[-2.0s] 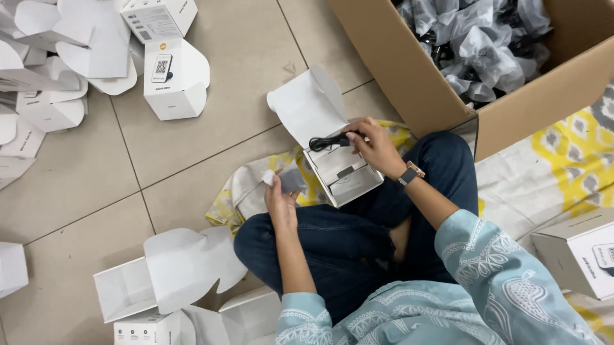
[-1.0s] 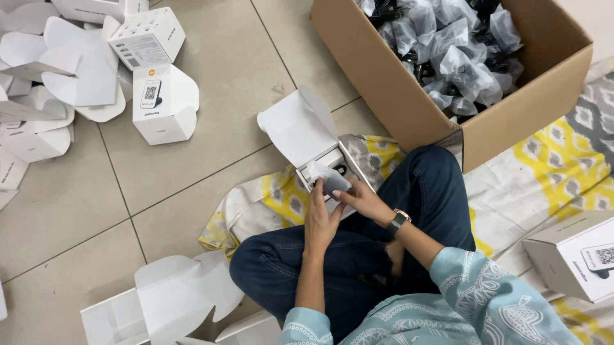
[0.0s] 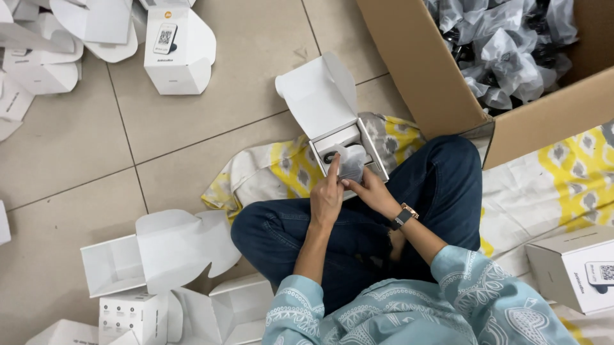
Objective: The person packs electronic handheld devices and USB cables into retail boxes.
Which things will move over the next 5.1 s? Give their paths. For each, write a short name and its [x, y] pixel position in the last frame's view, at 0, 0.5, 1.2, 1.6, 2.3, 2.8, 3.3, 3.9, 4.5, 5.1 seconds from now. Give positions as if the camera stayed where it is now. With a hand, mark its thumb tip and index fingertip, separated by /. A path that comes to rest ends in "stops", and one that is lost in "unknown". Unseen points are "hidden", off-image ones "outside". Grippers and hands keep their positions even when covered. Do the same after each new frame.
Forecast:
plastic-wrapped power adapter: [351, 163] [347, 169] [349, 163] [351, 160] [350, 156] [344, 152] [344, 152] [344, 152] hidden hidden
white cardboard insert with hole: [363, 183] [363, 183] [363, 183] [363, 183] [363, 183] [365, 183] [350, 169] [355, 169] [348, 155] [346, 152]
left hand: [341, 179]/[336, 155] [350, 188]/[346, 156] [349, 167]/[336, 145] [353, 168]/[341, 147] [347, 161]/[335, 139] [354, 178]/[345, 167] [337, 159]/[333, 157] [347, 188]/[341, 153] [345, 174]/[337, 142] [353, 169]/[334, 146]
right hand: [345, 182]/[350, 173] [352, 189]/[363, 180] [363, 174]/[363, 147] [362, 176]/[363, 146] [369, 175]/[365, 145] [365, 177]/[368, 141] [359, 175]/[380, 136] [370, 173]/[373, 141] [359, 175]/[381, 139] [363, 176]/[368, 145]

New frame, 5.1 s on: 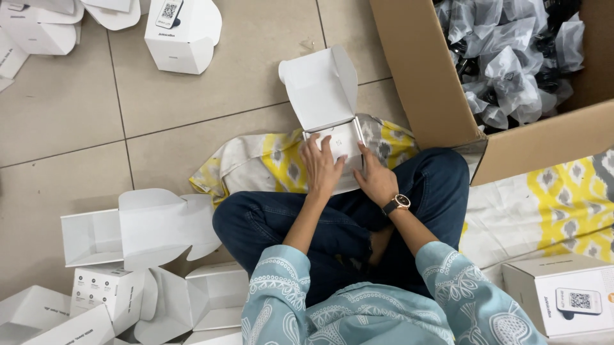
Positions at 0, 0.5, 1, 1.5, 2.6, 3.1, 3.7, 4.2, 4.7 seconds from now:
white retail box with QR-code device picture: [335, 151] [337, 154] [356, 157] [352, 129] [343, 150] [337, 151] [339, 152] [339, 152] [337, 135]
left hand: [345, 163]/[328, 138] [317, 127]/[294, 111] [337, 171]/[326, 156] [329, 151]/[321, 140] [325, 138]/[303, 121] [337, 158]/[306, 148] [340, 181]/[326, 164] [338, 188]/[331, 167] [343, 174]/[309, 150]
right hand: [354, 171]/[363, 140] [354, 168]/[363, 139] [375, 165]/[376, 159] [371, 141]/[369, 140] [373, 140]/[383, 104] [345, 175]/[360, 145] [346, 167]/[366, 175] [348, 166]/[366, 169] [352, 169]/[367, 153]

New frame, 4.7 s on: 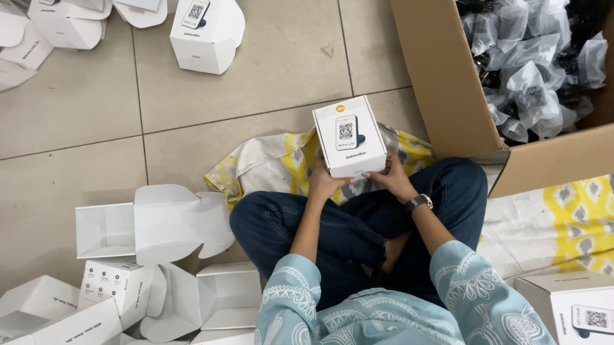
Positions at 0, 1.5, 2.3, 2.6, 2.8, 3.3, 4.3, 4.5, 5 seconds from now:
white retail box with QR-code device picture: [349, 139] [504, 228] [530, 260] [554, 272] stops
left hand: [356, 178]/[322, 152] [585, 268]/[558, 206] [530, 261]/[525, 239] [539, 271]/[540, 247] [524, 255]/[525, 236] [364, 199]/[354, 178] [383, 254]/[377, 242] [381, 263]/[368, 244] [285, 188]/[270, 180]
right hand: [365, 173]/[380, 158] [562, 291]/[560, 275] [506, 277]/[567, 287] [513, 269]/[551, 260] [507, 247]/[527, 230] [456, 186]/[496, 158] [464, 152]/[485, 136] [452, 155]/[484, 139] [357, 169]/[368, 141]

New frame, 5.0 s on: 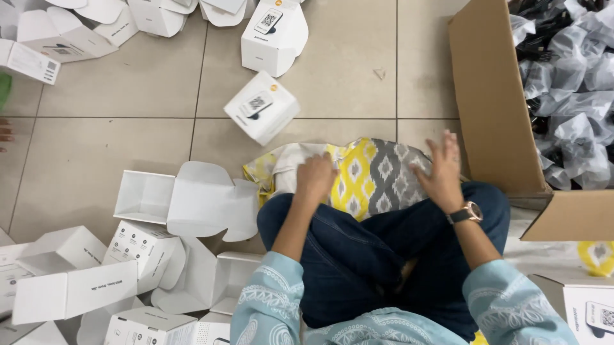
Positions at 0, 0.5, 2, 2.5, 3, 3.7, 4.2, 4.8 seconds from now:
white retail box with QR-code device picture: [261, 107] [316, 101] [393, 164] [387, 167] [379, 174] [380, 170] [383, 175] [377, 171]
left hand: [339, 171]/[326, 162] [302, 112]/[268, 97] [380, 182]/[361, 164] [376, 184]/[360, 182] [366, 208]/[360, 208] [383, 201]/[399, 216] [387, 218]/[403, 235] [410, 150]/[391, 125]
right hand: [412, 166]/[430, 140] [335, 142]/[344, 130] [416, 174]/[397, 174] [407, 181]/[394, 181] [395, 181]/[409, 171] [415, 177]/[406, 170] [399, 213]/[385, 221] [386, 196]/[409, 190]

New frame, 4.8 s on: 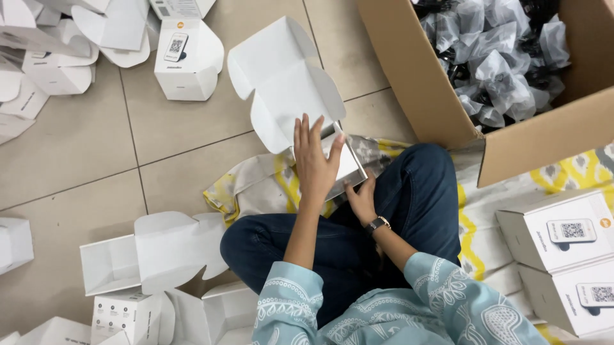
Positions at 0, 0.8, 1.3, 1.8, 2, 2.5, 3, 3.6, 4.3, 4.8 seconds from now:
white retail box with QR-code device picture: [331, 161] [335, 165] [317, 163] [317, 163] [317, 163] [317, 163] [317, 163] [302, 166] [306, 172] [304, 172]
white cardboard insert with hole: [338, 158] [338, 158] [338, 158] [338, 158] [338, 158] [338, 158] [338, 158] [309, 166] [230, 189] [230, 198]
left hand: [344, 139]/[321, 119] [363, 181]/[345, 157] [303, 219]/[289, 205] [284, 280]/[274, 264] [279, 279]/[273, 260] [267, 276]/[247, 265] [232, 168]/[224, 164] [314, 190]/[306, 157] [248, 182]/[214, 172] [307, 185]/[298, 161]
right hand: [348, 182]/[369, 168] outside [467, 303]/[476, 291] [431, 285]/[428, 264] [427, 286]/[425, 260] [445, 247]/[444, 227] [409, 182]/[415, 177] [325, 194]/[331, 161] [326, 194]/[324, 168] [324, 195]/[320, 171]

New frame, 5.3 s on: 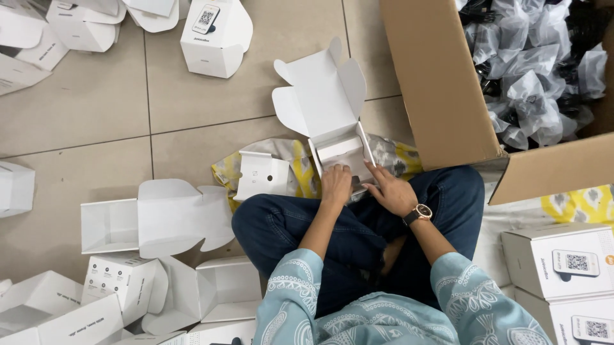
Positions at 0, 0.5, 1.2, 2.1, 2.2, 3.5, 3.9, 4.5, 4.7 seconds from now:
coiled black USB cable: hidden hidden hidden hidden hidden [490, 85] [356, 146] [344, 174] [356, 158]
plastic-wrapped power adapter: hidden hidden hidden hidden hidden [547, 108] [537, 82] [348, 161] [345, 169]
left hand: [349, 183]/[346, 172] [345, 181]/[347, 176] [412, 151]/[413, 142] [477, 76]/[477, 67] [476, 77]/[478, 66] [466, 79]/[477, 77] [334, 146]/[343, 138] [338, 164]/[341, 161] [340, 164]/[341, 170]
right hand: [365, 186]/[367, 160] [365, 186]/[367, 159] [474, 131]/[494, 111] [501, 120]/[530, 105] [499, 120]/[530, 106] [503, 109]/[529, 101] [522, 103]/[555, 91] [354, 178]/[362, 156] [347, 184]/[351, 168]

